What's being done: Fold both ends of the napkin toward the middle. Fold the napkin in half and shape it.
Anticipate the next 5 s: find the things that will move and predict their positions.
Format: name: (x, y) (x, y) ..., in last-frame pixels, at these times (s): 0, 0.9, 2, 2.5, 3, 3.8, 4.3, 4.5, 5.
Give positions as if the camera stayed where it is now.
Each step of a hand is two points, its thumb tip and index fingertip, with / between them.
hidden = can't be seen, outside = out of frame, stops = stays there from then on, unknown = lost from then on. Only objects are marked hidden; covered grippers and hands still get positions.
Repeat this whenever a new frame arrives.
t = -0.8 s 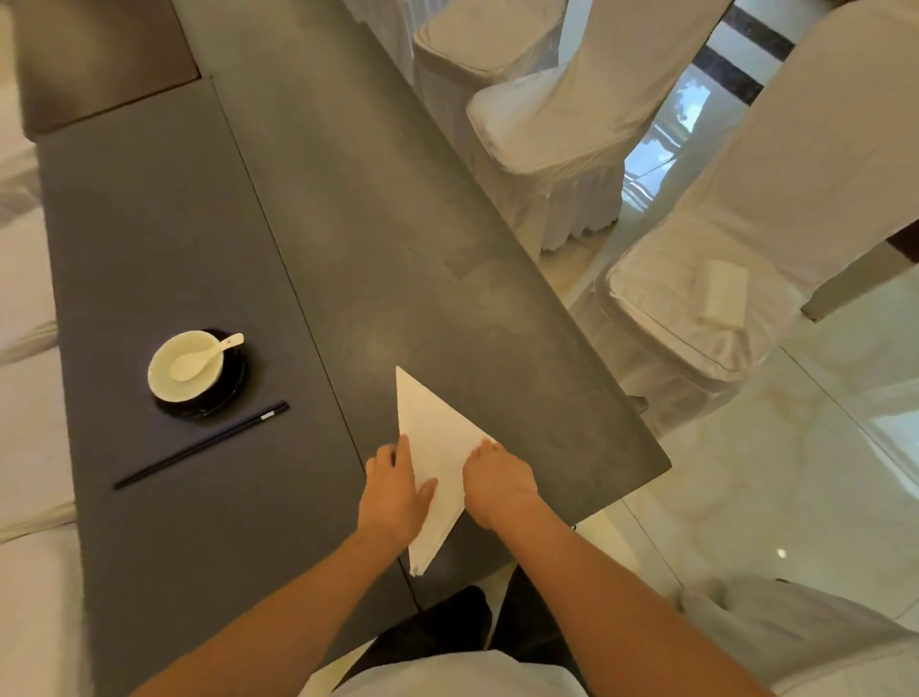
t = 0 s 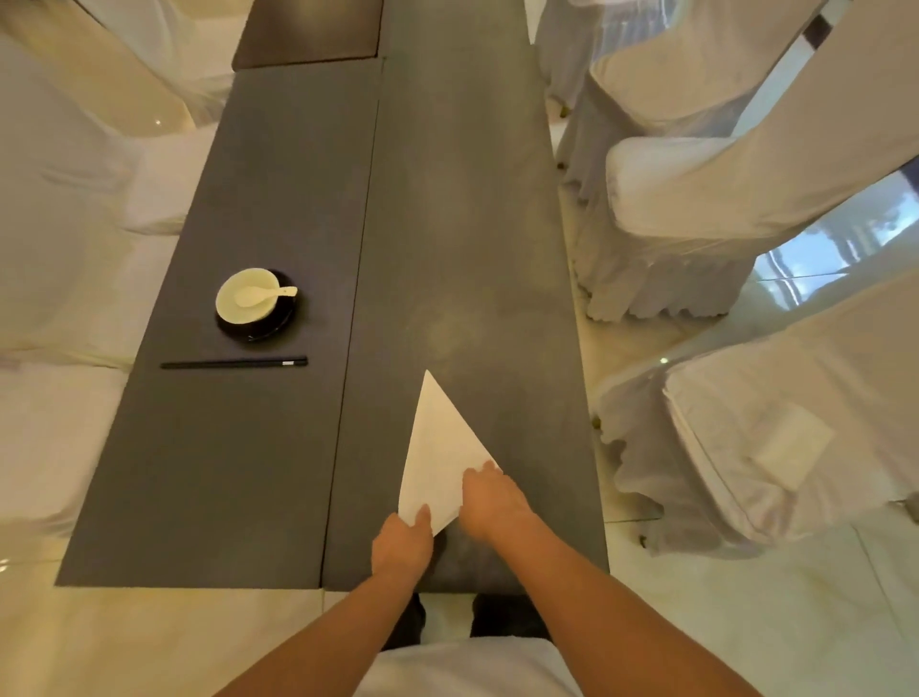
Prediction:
left hand: (423, 507)/(408, 524) (427, 499)/(445, 500) (413, 423)/(412, 443) (414, 417)/(416, 441) (419, 483)/(418, 496) (465, 521)/(453, 468) (471, 518)/(479, 469) (461, 509)/(473, 460) (457, 449)/(436, 408)
right hand: (466, 501)/(468, 481) (501, 501)/(492, 482) (481, 461)/(489, 463) (477, 454)/(488, 465) (482, 455)/(494, 467) (465, 538)/(476, 482) (498, 551)/(495, 493) (504, 558)/(497, 503) (491, 518)/(484, 479)

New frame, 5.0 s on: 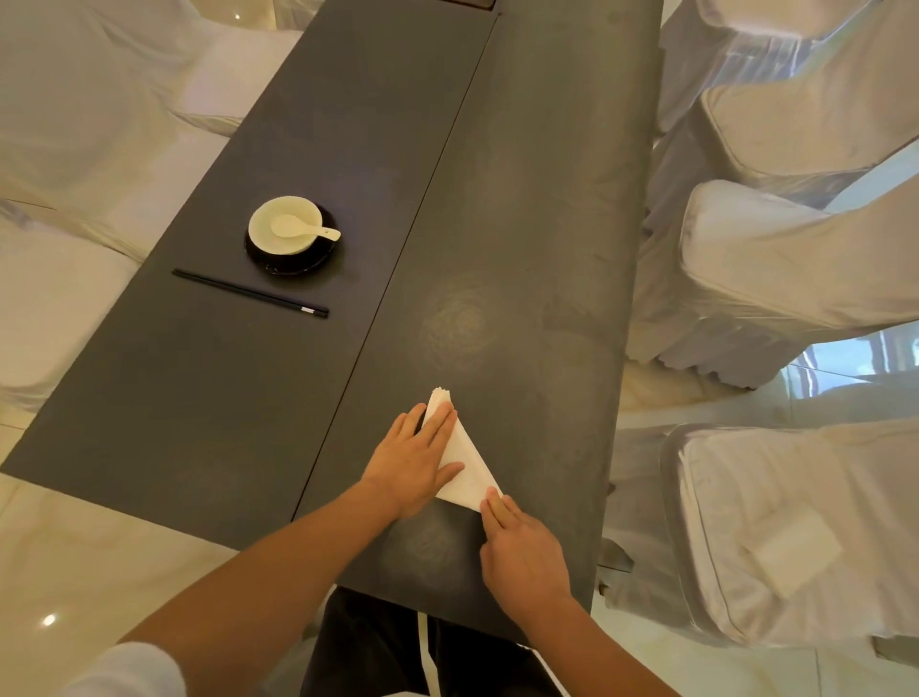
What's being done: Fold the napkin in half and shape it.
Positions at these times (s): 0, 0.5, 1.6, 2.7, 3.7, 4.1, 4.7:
white cloth napkin: (458, 460) (445, 477) (451, 502) (484, 440) (129, 396) (143, 395) (181, 387)
left hand: (463, 460)/(451, 408) (439, 454)/(433, 405) (414, 490)/(407, 476) (377, 299)/(379, 369) (37, 293)/(61, 332) (88, 333)/(141, 353) (143, 334)/(174, 354)
right hand: (477, 544)/(480, 499) (496, 540)/(489, 485) (497, 496)/(491, 460) (600, 330)/(597, 397) (204, 325)/(197, 340) (207, 346)/(215, 355) (234, 361)/(246, 375)

